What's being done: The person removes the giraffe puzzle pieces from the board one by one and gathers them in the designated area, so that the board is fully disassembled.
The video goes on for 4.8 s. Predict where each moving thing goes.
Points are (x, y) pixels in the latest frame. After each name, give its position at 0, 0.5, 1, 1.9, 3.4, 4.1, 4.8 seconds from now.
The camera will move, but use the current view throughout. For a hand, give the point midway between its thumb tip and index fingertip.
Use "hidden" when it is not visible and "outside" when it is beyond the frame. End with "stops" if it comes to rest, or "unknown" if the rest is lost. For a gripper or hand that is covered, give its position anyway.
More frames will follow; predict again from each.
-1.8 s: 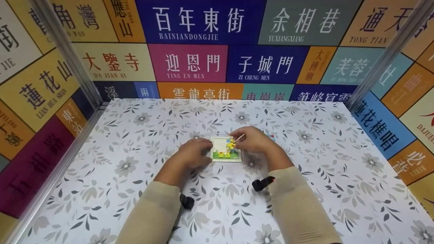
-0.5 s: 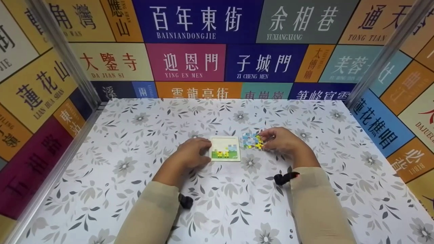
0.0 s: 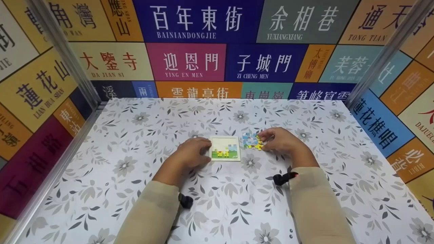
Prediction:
light blue sky puzzle piece: (233, 148) (233, 148) (233, 148) (233, 148) (232, 147) (242, 141) (270, 139)
right hand: (264, 140) (264, 133) (263, 133) (235, 135) (236, 142) (246, 129) (276, 129)

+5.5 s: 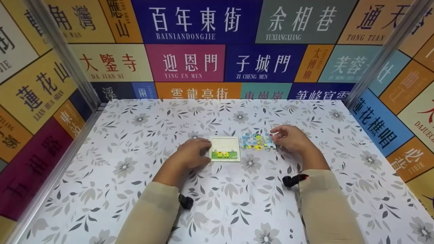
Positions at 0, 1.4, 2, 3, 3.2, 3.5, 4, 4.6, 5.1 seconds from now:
green corner puzzle piece with yellow patch: (216, 155) (216, 155) (216, 155) (216, 155) (215, 155) (215, 155) (216, 155) (217, 153) (245, 146)
right hand: (276, 134) (222, 135) (219, 142) (222, 151) (222, 151) (221, 152) (221, 151) (223, 147) (250, 142)

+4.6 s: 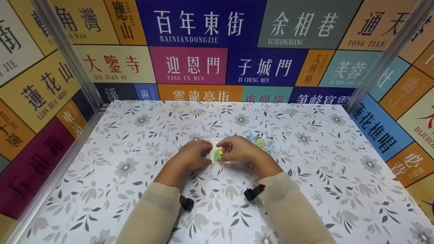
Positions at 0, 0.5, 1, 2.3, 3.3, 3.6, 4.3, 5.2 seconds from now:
green corner puzzle piece with yellow patch: (218, 155) (246, 149) (249, 154) hidden hidden hidden hidden hidden
right hand: (224, 149) (251, 144) (254, 150) (237, 150) (230, 155) (230, 156) (230, 152) (232, 151)

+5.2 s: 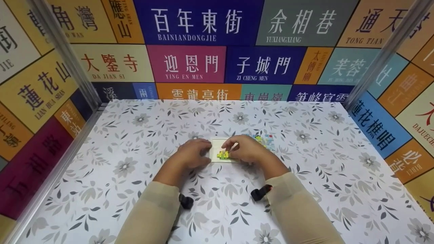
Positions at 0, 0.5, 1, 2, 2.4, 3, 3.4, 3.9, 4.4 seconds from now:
yellow and green giraffe legs puzzle piece: (224, 155) (238, 149) (259, 151) (258, 155) stops
right hand: (231, 149) (246, 140) (266, 142) (264, 143) (250, 143) (238, 149) (237, 152) stops

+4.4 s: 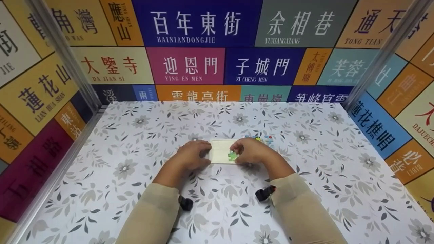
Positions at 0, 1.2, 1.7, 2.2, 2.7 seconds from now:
plain green corner puzzle piece: (233, 156) (271, 154) stops
right hand: (237, 154) (275, 151) (276, 154) (276, 151) (275, 143)

